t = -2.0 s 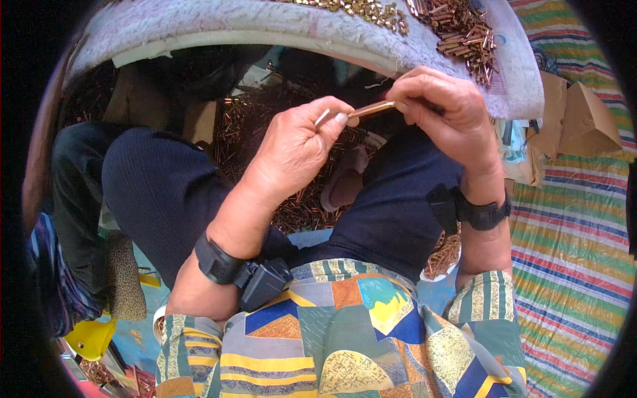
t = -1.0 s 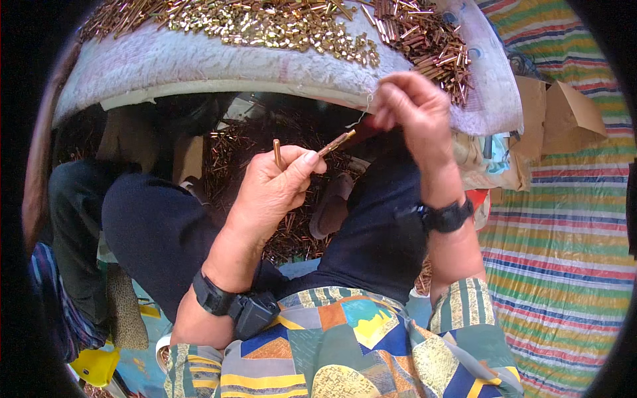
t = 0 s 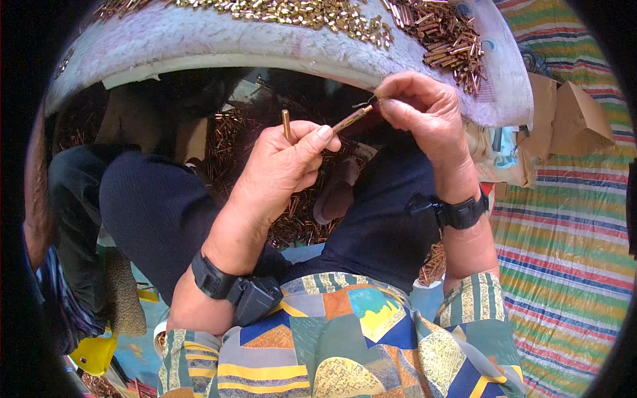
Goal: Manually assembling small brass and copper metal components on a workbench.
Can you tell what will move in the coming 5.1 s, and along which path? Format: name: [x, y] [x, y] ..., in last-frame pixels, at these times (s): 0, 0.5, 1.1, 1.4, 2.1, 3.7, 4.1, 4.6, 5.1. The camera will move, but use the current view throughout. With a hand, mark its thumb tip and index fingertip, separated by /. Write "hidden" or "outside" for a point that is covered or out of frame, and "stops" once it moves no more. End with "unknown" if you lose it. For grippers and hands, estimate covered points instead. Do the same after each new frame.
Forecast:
brass bolt with copper sleeve: [350, 119] [354, 129] [357, 139] [360, 145] [361, 150] [330, 160] hidden hidden hidden
brass bolt: [287, 125] [290, 129] [295, 138] [298, 141] [301, 143] [314, 152] [324, 137] [340, 136] [326, 132]
left hand: [329, 129]/[336, 150] [331, 135]/[338, 156] [335, 143]/[335, 164] [338, 148]/[337, 169] [341, 152]/[340, 173] [331, 168]/[317, 149] [323, 143]/[333, 143] [329, 141]/[342, 141] [302, 120]/[317, 144]
right hand: [388, 104]/[381, 93] [380, 119]/[377, 120] [383, 115]/[384, 138] [382, 124]/[390, 158] [386, 133]/[389, 155] [419, 98]/[428, 110] [446, 62]/[448, 53] [363, 133]/[358, 125] [313, 184]/[309, 173]

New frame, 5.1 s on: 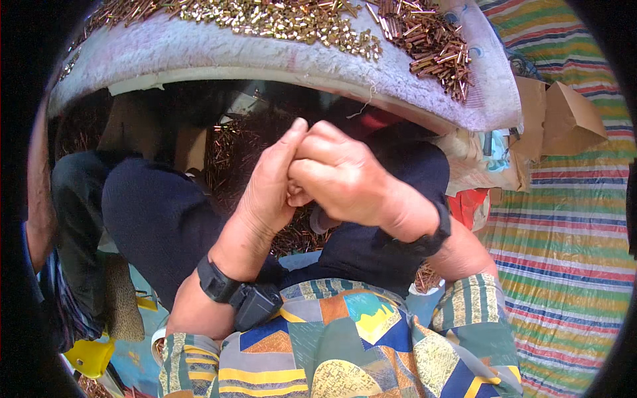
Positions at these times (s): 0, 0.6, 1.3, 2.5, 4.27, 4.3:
brass bolt: [317, 140] [301, 136] [331, 119] hidden hidden hidden
left hand: [294, 129]/[309, 151] [299, 125]/[313, 135] [323, 116]/[331, 128] [335, 146]/[348, 154] [323, 16]/[329, 23] [323, 16]/[329, 23]
right hand: [306, 189]/[301, 178] [380, 49]/[381, 46] [345, 117]/[345, 110] [355, 145]/[366, 146] [370, 4]/[377, 5] [372, 2]/[379, 3]

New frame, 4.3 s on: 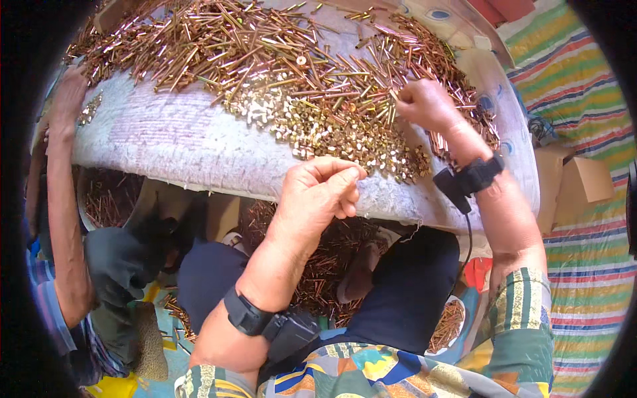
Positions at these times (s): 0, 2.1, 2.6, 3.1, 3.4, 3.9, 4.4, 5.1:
bunch of long brass bolts: hidden [371, 100] [396, 91] [466, 127] [451, 154] [461, 157] [451, 252] [429, 363]
left hand: [355, 169]/[361, 174] [361, 169]/[366, 175] [364, 167]/[369, 170] [440, 159]/[407, 119] [472, 184]/[435, 134] [464, 162]/[442, 133] [460, 213]/[461, 217] [440, 383]/[436, 350]
right hand: [400, 104]/[406, 102] [383, 106]/[362, 64] [404, 101]/[398, 83] [442, 119]/[442, 121] [436, 155]/[452, 142] [449, 151]/[454, 148] [451, 236]/[449, 226] [417, 377]/[424, 351]

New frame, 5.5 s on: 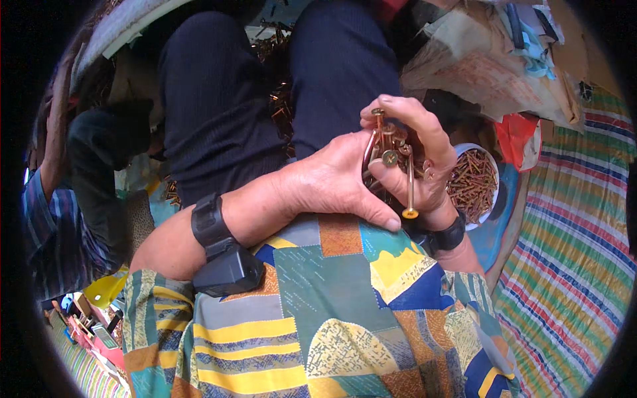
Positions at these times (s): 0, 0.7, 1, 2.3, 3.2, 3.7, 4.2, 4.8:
bunch of long brass bolts: [392, 154] [360, 140] [347, 144] [339, 213] [322, 137] [252, 65] [196, 16] [207, 15]
long flat-head brass bolt: hidden hidden hidden hidden [337, 173] [341, 151] [284, 58] outside
left hand: [400, 229]/[418, 158] [383, 173]/[382, 161] [375, 171]/[383, 154] [352, 240]/[375, 211] [350, 130]/[354, 126] [262, 39]/[268, 35] outside outside
right hand: [371, 161]/[387, 99] [403, 96]/[403, 94] [439, 87]/[430, 85] [339, 164]/[326, 156] [355, 176]/[351, 166] [361, 127]/[362, 125] [324, 3]/[325, 5] outside

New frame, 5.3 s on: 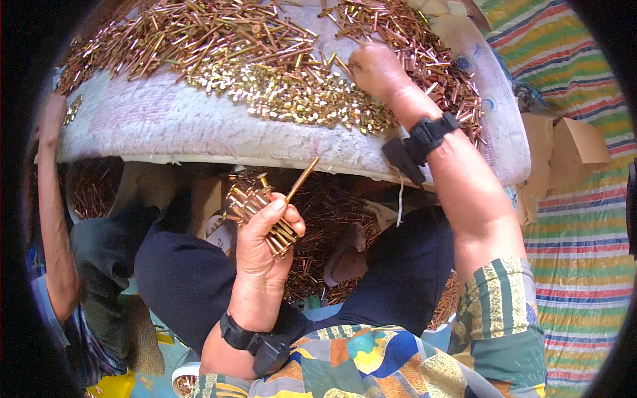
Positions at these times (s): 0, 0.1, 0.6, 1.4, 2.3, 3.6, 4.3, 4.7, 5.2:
bunch of long brass bolts: [261, 209] [261, 210] [267, 208] [291, 217] [274, 219] [261, 212] [270, 204] stops
long flat-head brass bolt: [302, 180] [302, 180] [296, 160] [289, 195] [309, 173] [290, 169] [301, 164] [303, 168] [305, 169]
long flat-head brass bolt: hidden hidden hidden hidden [333, 204] [321, 192] [331, 185] [333, 192] [331, 199]
copper sleeve tube: hidden hidden hidden hidden hidden hidden [381, 167] [377, 181] [360, 191]
left hand: [275, 202]/[279, 197] [277, 202]/[280, 197] [276, 188]/[282, 190] [319, 212]/[322, 197] [300, 210]/[296, 194] [288, 201]/[279, 190] [298, 196]/[290, 184] stops
right hand: [354, 65]/[353, 63] [354, 61]/[357, 59] [371, 54]/[371, 62] [319, 199]/[326, 190] [330, 210]/[337, 201] [366, 65]/[385, 63] [387, 167]/[393, 150] [387, 182]/[380, 166] [364, 191]/[367, 189]

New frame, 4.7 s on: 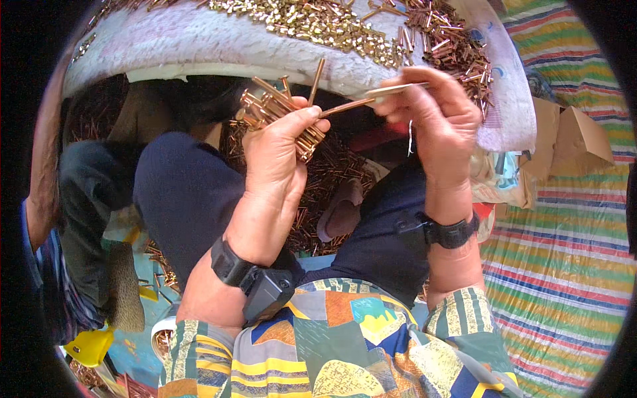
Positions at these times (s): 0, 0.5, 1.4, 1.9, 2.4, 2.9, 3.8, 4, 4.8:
bunch of long brass bolts: [280, 117] [278, 118] [278, 119] [289, 117] [285, 118] [286, 119] [290, 120] [288, 120] [297, 125]
long flat-head brass bolt: [317, 81] [318, 84] [319, 83] [337, 87] [339, 90] [346, 95] [349, 101] [350, 102] [355, 108]
long flat-head brass bolt: [344, 107] [342, 112] [338, 109] [352, 116] [350, 122] [352, 125] [352, 132] [352, 133] [354, 139]
copper sleeve tube: [392, 90] [374, 103] [352, 103] [367, 111] [366, 119] [369, 121] [368, 128] [368, 130] [371, 138]
small brass nut: hidden hidden hidden [389, 106] [387, 116] [392, 117] [390, 125] [391, 127] [394, 136]
left hand: [312, 108]/[305, 101] [312, 112]/[303, 103] [310, 113]/[301, 102] [323, 115]/[317, 102] [325, 120]/[317, 104] [326, 122]/[320, 105] [329, 128]/[324, 111] [328, 129]/[323, 112] [334, 132]/[329, 114]
right hand: [403, 91]/[397, 76] [378, 103]/[380, 101] [408, 66]/[411, 62] [394, 112]/[391, 99] [392, 114]/[390, 111] [400, 112]/[395, 112] [395, 129]/[393, 118] [398, 129]/[393, 117] [398, 121]/[396, 152]

